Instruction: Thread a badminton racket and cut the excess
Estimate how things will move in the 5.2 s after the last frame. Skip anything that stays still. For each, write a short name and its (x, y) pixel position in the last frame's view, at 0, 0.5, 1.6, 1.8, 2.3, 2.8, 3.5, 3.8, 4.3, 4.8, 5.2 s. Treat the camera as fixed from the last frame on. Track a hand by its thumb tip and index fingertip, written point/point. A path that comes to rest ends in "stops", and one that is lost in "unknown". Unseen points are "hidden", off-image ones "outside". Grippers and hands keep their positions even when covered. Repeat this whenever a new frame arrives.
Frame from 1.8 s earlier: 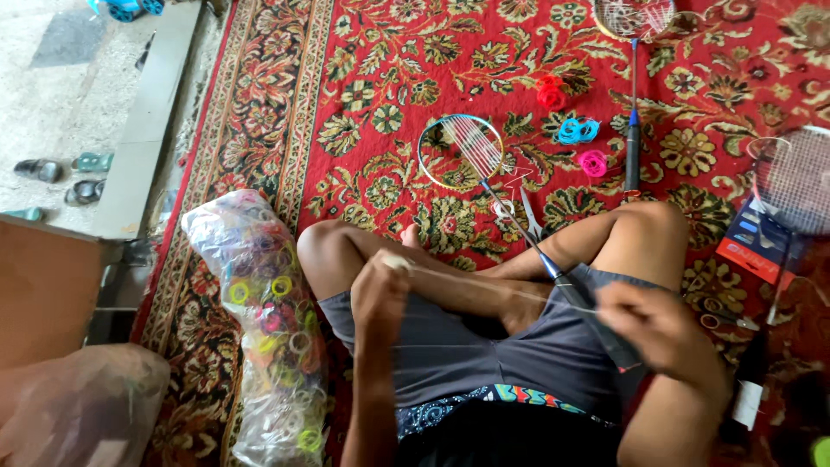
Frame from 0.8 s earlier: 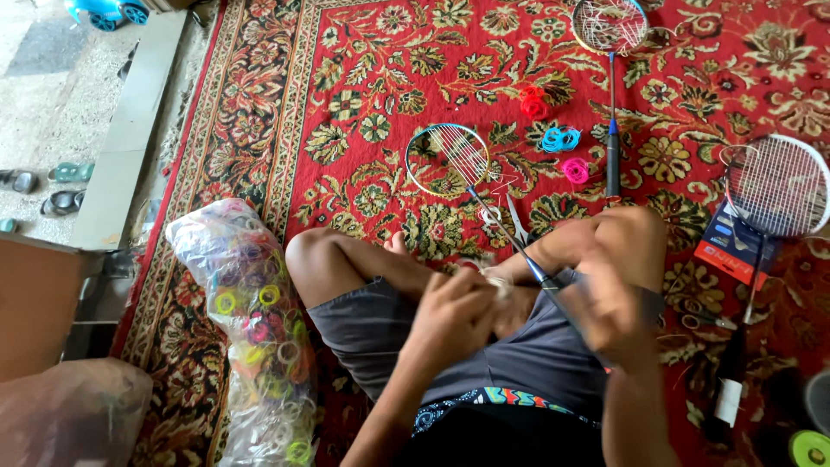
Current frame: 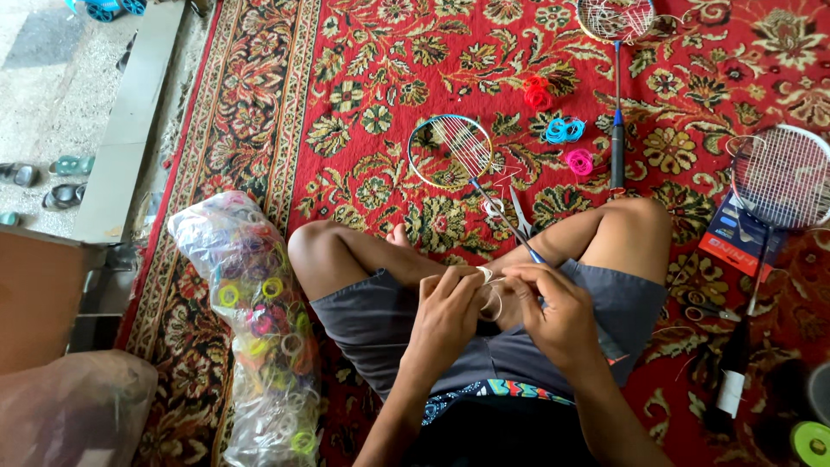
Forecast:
white racket string: (488, 283) (492, 298) (406, 255) (436, 268) (474, 286) (478, 288) (479, 293) (431, 260) (485, 291) (490, 293) (501, 292)
left hand: (485, 289)/(487, 285) (491, 309)/(484, 302) (380, 256)/(393, 249) (432, 264)/(433, 267) (475, 297)/(465, 294) (480, 281)/(482, 298) (476, 313)/(458, 314) (434, 274)/(434, 244) (482, 302)/(496, 279) (505, 302)/(492, 292) (501, 296)/(516, 292)
right hand: (502, 275)/(504, 277) (530, 285)/(522, 291) (586, 288)/(574, 295) (627, 269)/(616, 271) (571, 252)/(581, 232) (499, 302)/(498, 278) (549, 287)/(549, 283) (549, 294)/(553, 290) (534, 299)/(533, 270) (519, 289)/(512, 293) (520, 276)/(513, 277)

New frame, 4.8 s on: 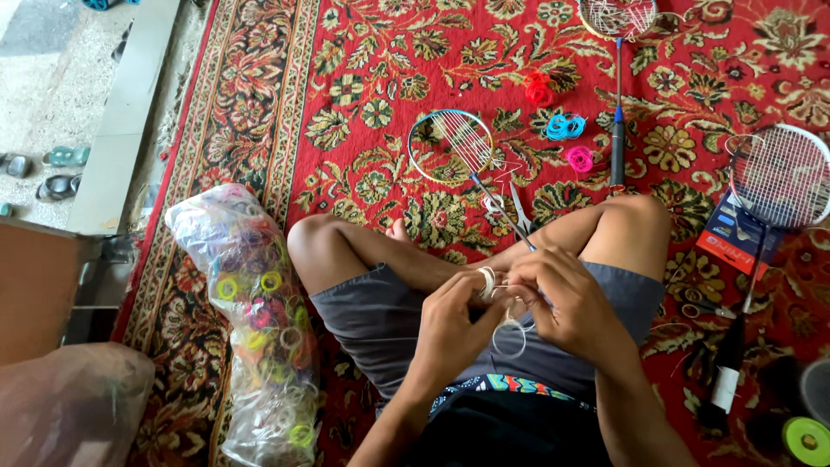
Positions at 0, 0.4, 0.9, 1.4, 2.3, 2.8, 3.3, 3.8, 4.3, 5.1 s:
white racket string: (493, 287) (504, 286) (501, 290) (500, 269) (487, 296) (483, 266) (455, 254) (450, 270) (503, 254) (498, 321)
left hand: (508, 295)/(495, 285) (504, 289)/(519, 286) (491, 287)/(506, 274) (499, 295)/(513, 258) (475, 281)/(482, 270) (434, 265)/(444, 256) (377, 250)/(390, 255) (356, 241)/(365, 249) (347, 257)/(344, 273) (487, 333)/(497, 332)
right hand: (522, 283)/(515, 286) (523, 270)/(516, 271) (517, 272)/(509, 262) (499, 283)/(505, 286) (513, 288)/(515, 269) (544, 272)/(540, 271) (579, 254)/(577, 254) (611, 255)/(610, 256) (692, 238)/(677, 236) (550, 276)/(550, 284)

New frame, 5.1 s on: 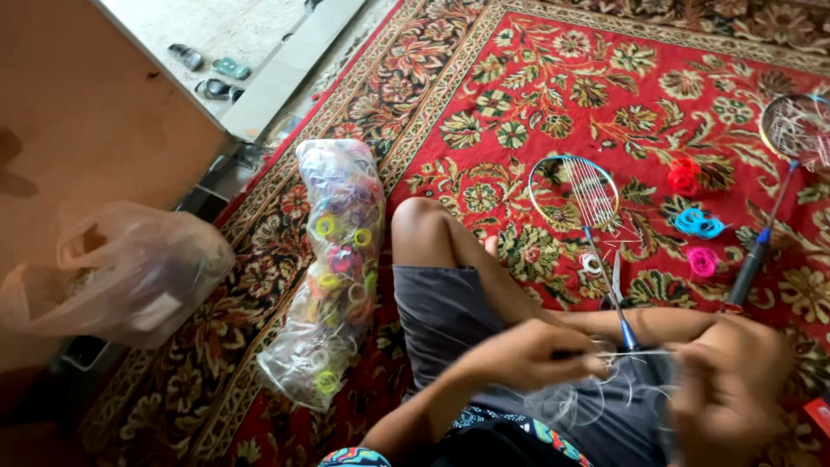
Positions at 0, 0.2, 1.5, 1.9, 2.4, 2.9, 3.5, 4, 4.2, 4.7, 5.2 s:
white racket string: (610, 366) (551, 357) (603, 311) (641, 339) (649, 337) (607, 285) (650, 353) (651, 351) (654, 350) (658, 336) (650, 335)
left hand: (598, 371)/(602, 376) (557, 326)/(549, 341) (434, 238)/(420, 222) (649, 345)/(677, 299) (669, 378)/(683, 324) (499, 240)/(498, 249) (671, 377)/(684, 342) (651, 374)/(656, 368) (652, 368)/(657, 366) (644, 347)/(651, 345) (634, 341)/(632, 344)
right hand: (694, 348)/(676, 357) (757, 357)/(738, 359) outside/(821, 380) (658, 347)/(655, 352) (673, 350)/(670, 352) outside (687, 350)/(679, 354) (693, 343)/(685, 348) (686, 345)/(678, 350) (682, 382)/(675, 367) (676, 360)/(664, 359)

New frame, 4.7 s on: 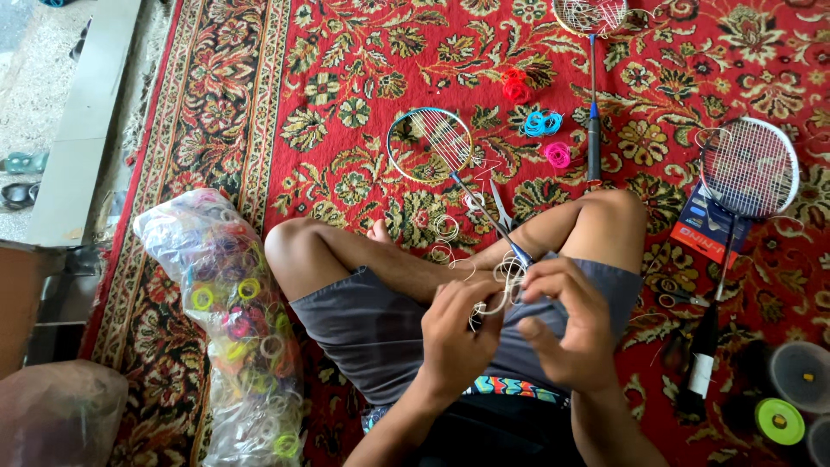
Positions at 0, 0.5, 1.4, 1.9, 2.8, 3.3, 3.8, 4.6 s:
white racket string: (501, 282) (499, 280) (494, 272) (497, 273) (471, 267) (465, 268) (473, 272) (448, 270)
left hand: (498, 294)/(501, 291) (489, 293)/(490, 295) (491, 293)/(499, 293) (494, 296)/(506, 291) (485, 292)/(487, 296) (489, 293)/(490, 299) (484, 297)/(486, 298) (372, 263)/(366, 261)
right hand: (524, 323)/(525, 302) (524, 295)/(517, 297) (504, 301)/(500, 288) (519, 294)/(517, 295) (497, 298)/(495, 286) (520, 287)/(504, 304) (511, 294)/(531, 328) (553, 263)/(542, 263)

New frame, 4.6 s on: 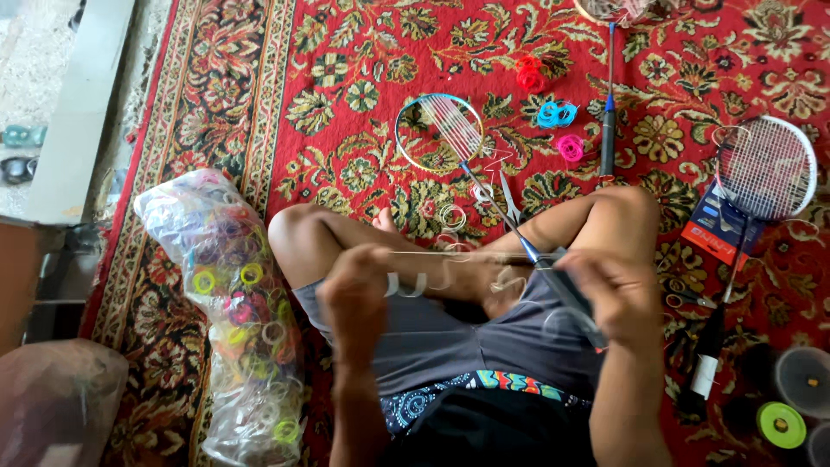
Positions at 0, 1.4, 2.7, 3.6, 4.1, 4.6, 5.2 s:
white racket string: (460, 263) (428, 265) (412, 252) (481, 209) (478, 199) (493, 190) (462, 196)
partly strung blue and yellow racket: (490, 198) (490, 198) (490, 198) (490, 198) (506, 223) (500, 202) (500, 202)
left hand: (382, 253)/(375, 251) (402, 234)/(423, 229) (330, 243)/(301, 276) (448, 246)/(442, 251) (515, 241)/(524, 230) (431, 184)/(420, 178) (117, 186)/(96, 166)
right hand: (569, 260)/(557, 260) (435, 239)/(421, 222) (435, 245)/(429, 228) (542, 152)/(531, 160) (527, 155)/(519, 164) (516, 164)/(508, 170) (533, 174)/(537, 177)

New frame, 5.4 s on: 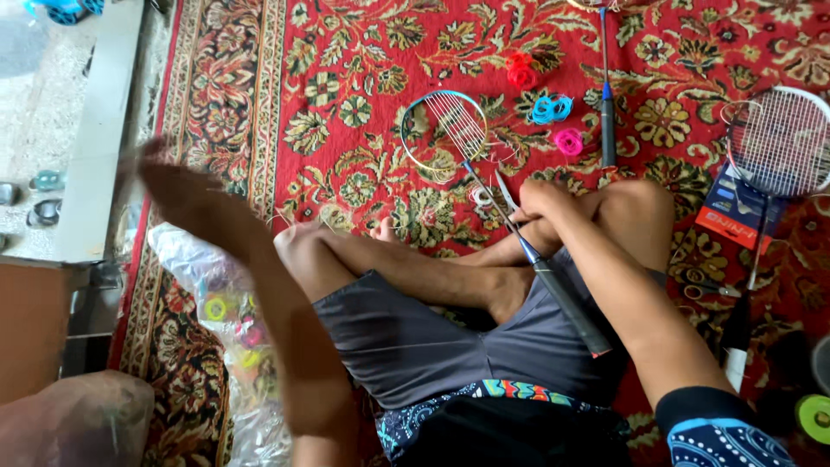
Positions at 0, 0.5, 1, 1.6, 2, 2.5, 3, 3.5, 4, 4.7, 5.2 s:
white racket string: (363, 214) (378, 177) (468, 262) (384, 279) (368, 230) (373, 180) (372, 149) (376, 130) (367, 127) (377, 159) (394, 174)
black-handled scissors: (511, 200) (524, 173) (479, 285) (475, 238) (484, 199) (482, 114) (450, 142) (444, 106) (439, 103) (506, 116) hidden
left hand: (160, 173)/(169, 144) (400, 198)/(412, 199) (485, 306)/(492, 297) (290, 271)/(304, 275) (271, 181)/(297, 186) (400, 104)/(407, 98) (419, 124)/(424, 129) (422, 119)/(425, 116) (436, 123)/(439, 118) (458, 162)/(460, 161) (506, 184)/(510, 183)
right hand: (511, 215)/(532, 200) (525, 203)/(546, 187) (497, 282)/(495, 272) (486, 253)/(509, 251) (518, 219)/(499, 237) (506, 163)/(501, 163) (475, 184)/(477, 187) (464, 172)/(473, 160) (460, 168)/(480, 155) (514, 161)/(537, 165) (487, 145)/(497, 177)

